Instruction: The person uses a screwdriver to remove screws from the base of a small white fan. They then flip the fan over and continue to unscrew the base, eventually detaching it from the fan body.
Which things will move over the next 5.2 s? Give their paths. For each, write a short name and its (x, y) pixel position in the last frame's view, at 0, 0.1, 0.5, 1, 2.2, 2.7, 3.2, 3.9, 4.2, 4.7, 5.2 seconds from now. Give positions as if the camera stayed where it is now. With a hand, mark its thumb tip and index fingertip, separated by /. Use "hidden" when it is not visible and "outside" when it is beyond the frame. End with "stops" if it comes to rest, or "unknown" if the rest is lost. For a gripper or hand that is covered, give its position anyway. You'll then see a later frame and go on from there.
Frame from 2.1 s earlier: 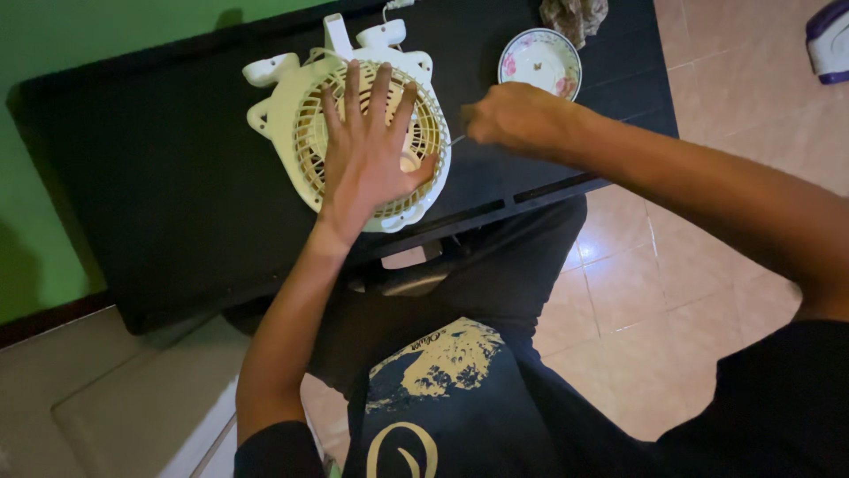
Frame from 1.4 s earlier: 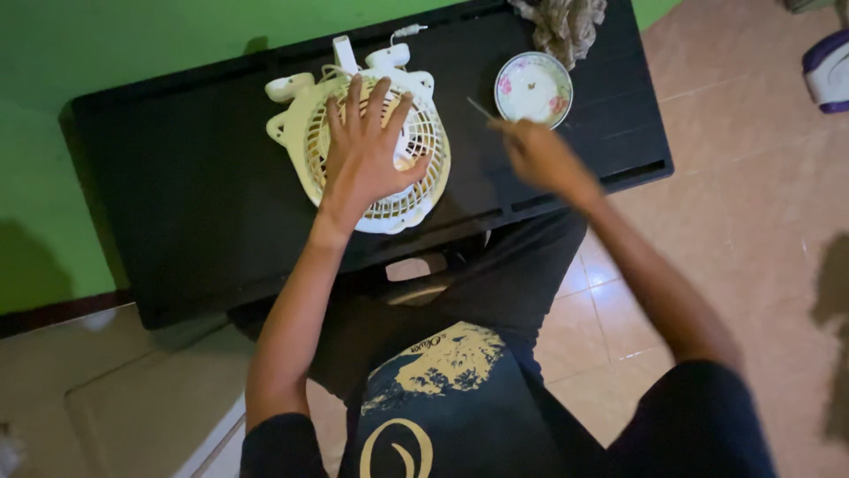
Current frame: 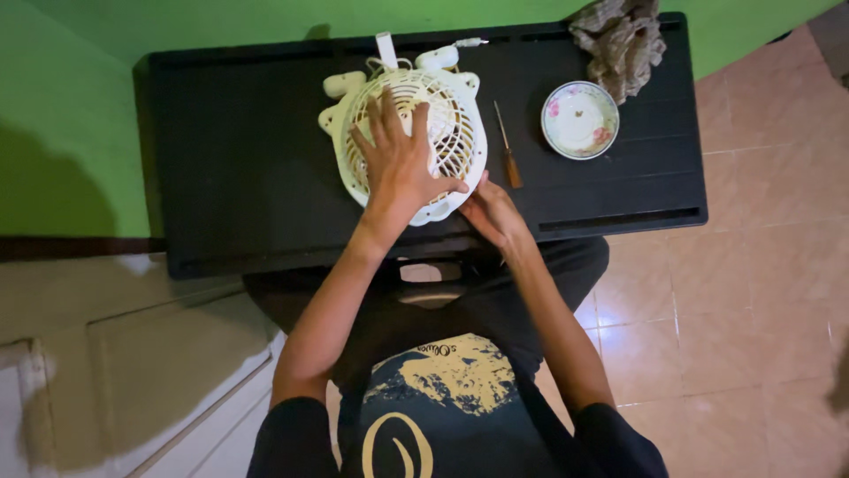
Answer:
small white fan: (405, 138) (406, 140) (413, 141) (373, 151) (418, 157) (416, 160) (415, 158) (413, 155) (412, 158) stops
screwdriver with brown handle: (508, 149) (508, 149) (508, 149) (508, 149) (508, 149) (508, 149) (515, 163) (584, 188) (541, 204) (517, 210) (504, 209)
small metal screw: (577, 114) (577, 114) (577, 114) (577, 114) (588, 124) (496, 212) hidden hidden hidden hidden hidden
left hand: (465, 190)/(420, 100) (474, 190)/(445, 90) (463, 158)/(412, 82) (427, 149)/(403, 104) (468, 148)/(444, 98) (464, 149)/(438, 100) stops
right hand: (485, 172)/(460, 167) (476, 177)/(458, 173) (476, 183)/(461, 173) (374, 235)/(360, 233) (592, 126)/(590, 126) (500, 215)/(500, 207) (522, 195)/(523, 178) (603, 203)/(600, 184) (563, 221)/(552, 201) (531, 235)/(528, 224) (508, 221)/(515, 221)

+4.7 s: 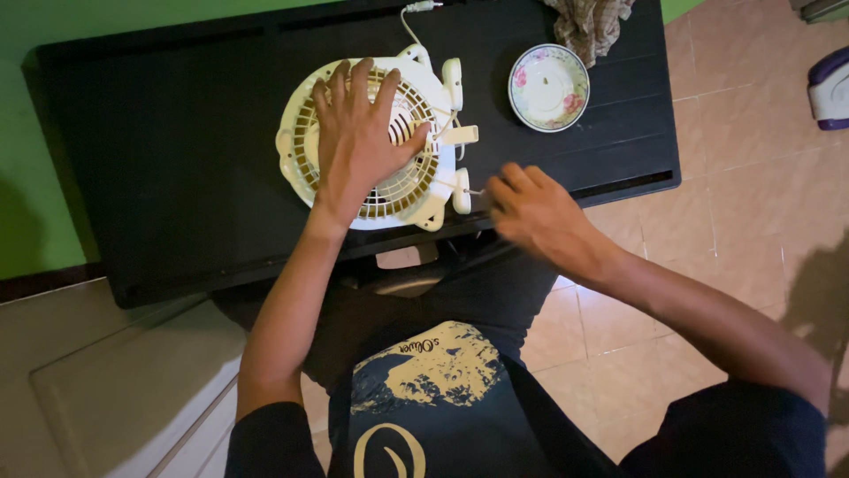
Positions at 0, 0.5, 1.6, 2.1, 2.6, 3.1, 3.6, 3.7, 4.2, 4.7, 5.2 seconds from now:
screwdriver with brown handle: (491, 194) (475, 194) (468, 207) (475, 207) (474, 201) (473, 205) (468, 206) (469, 209) (475, 204) (475, 202) (466, 208)
right hand: (506, 216)/(502, 204) (481, 202)/(488, 201) (490, 218)/(486, 211) (500, 206)/(489, 191) (494, 204)/(487, 199) (502, 216)/(502, 211) (499, 210)/(485, 195) (499, 220)/(494, 212) (497, 202)/(490, 196) (497, 216)/(496, 211) (489, 215)/(493, 209)

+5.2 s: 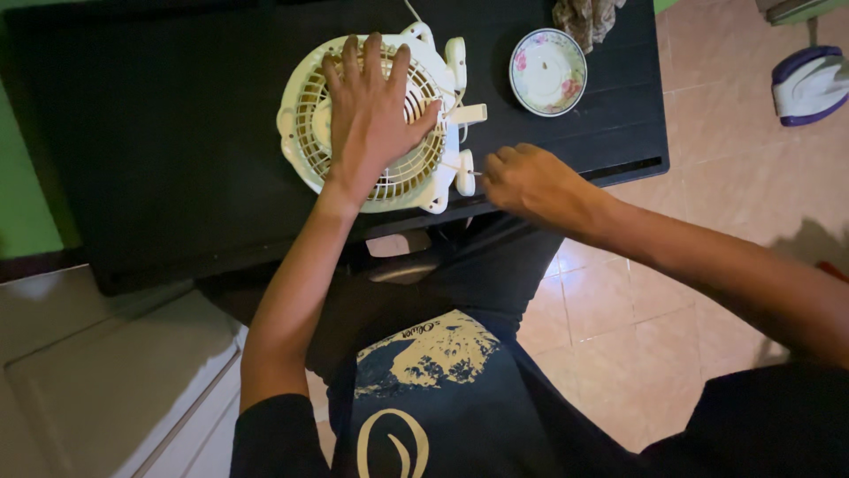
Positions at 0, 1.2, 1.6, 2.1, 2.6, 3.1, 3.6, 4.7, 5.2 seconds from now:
screwdriver with brown handle: (488, 174) (495, 171) (492, 175) (498, 173) (497, 175) (498, 176) (496, 173) (496, 175) (512, 173)

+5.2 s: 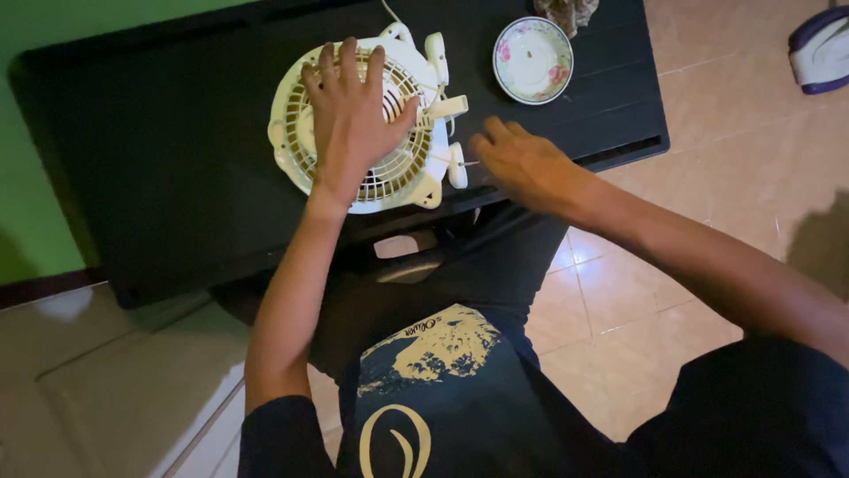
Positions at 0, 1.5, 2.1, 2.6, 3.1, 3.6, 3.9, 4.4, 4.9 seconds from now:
small white fan: (363, 125) (395, 118) (375, 114) (364, 132) (359, 128) (354, 132) (352, 133) stops
screwdriver with brown handle: (484, 162) (514, 94) stops
left hand: (415, 98)/(372, 47) (456, 107)/(448, 83) (434, 111)/(427, 93) (423, 147)/(422, 127) (443, 163)/(419, 134) (445, 159)/(432, 137) stops
right hand: (493, 177)/(485, 157) (479, 194)/(479, 125) (457, 198)/(456, 136) (554, 54)/(556, 41) (540, 48)/(542, 45) (460, 106)/(452, 95) (448, 124)/(441, 100) (449, 116)/(440, 100) (453, 107)/(443, 100)

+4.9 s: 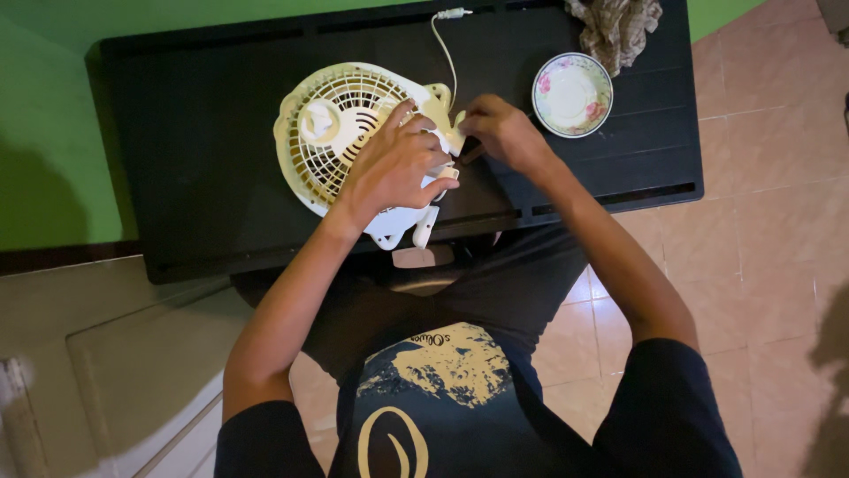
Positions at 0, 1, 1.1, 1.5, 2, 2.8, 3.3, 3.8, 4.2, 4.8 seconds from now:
screwdriver with brown handle: (475, 153) (522, 122) (510, 139) (489, 152) (472, 159) (462, 159) (455, 165) (460, 167) (471, 166) (463, 166)
left hand: (454, 187)/(446, 165) (434, 206)/(422, 188) (430, 221)/(420, 199) (430, 225)/(422, 201) (432, 225)/(422, 200) (401, 111)/(373, 87) stops
right hand: (474, 134)/(464, 127) (545, 122)/(552, 93) (537, 135)/(531, 114) (508, 162)/(502, 148) (485, 175)/(474, 154) (475, 182)/(471, 173) (476, 190)/(476, 184) (489, 180)/(472, 163) (488, 191)/(489, 186) (477, 185)/(478, 178)

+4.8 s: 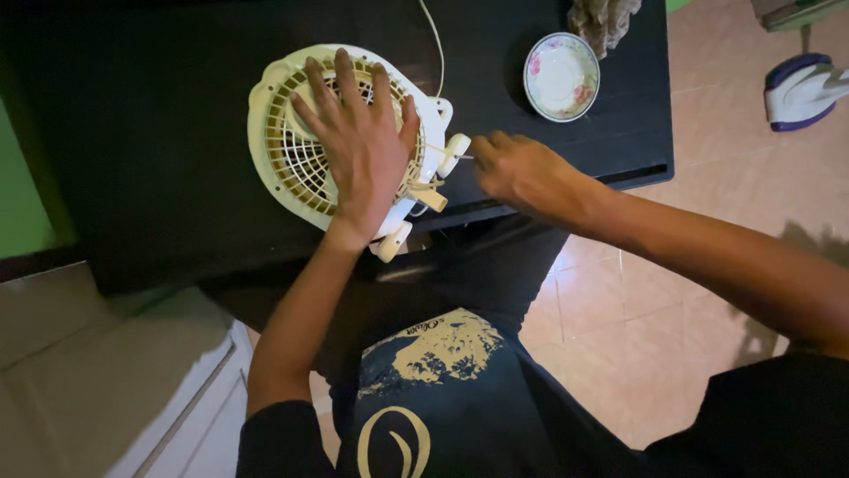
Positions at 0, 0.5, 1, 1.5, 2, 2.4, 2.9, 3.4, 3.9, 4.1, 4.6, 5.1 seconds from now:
right hand: (490, 177)/(490, 169) (491, 177)/(479, 153) (491, 158)/(484, 154) (494, 171)/(501, 167) (502, 174)/(484, 148) (494, 174)/(492, 169) (505, 169)/(492, 159) (494, 168)/(492, 159) (498, 173)/(496, 168) (495, 169)/(492, 161) (486, 186)/(490, 184) (499, 184)/(510, 181)

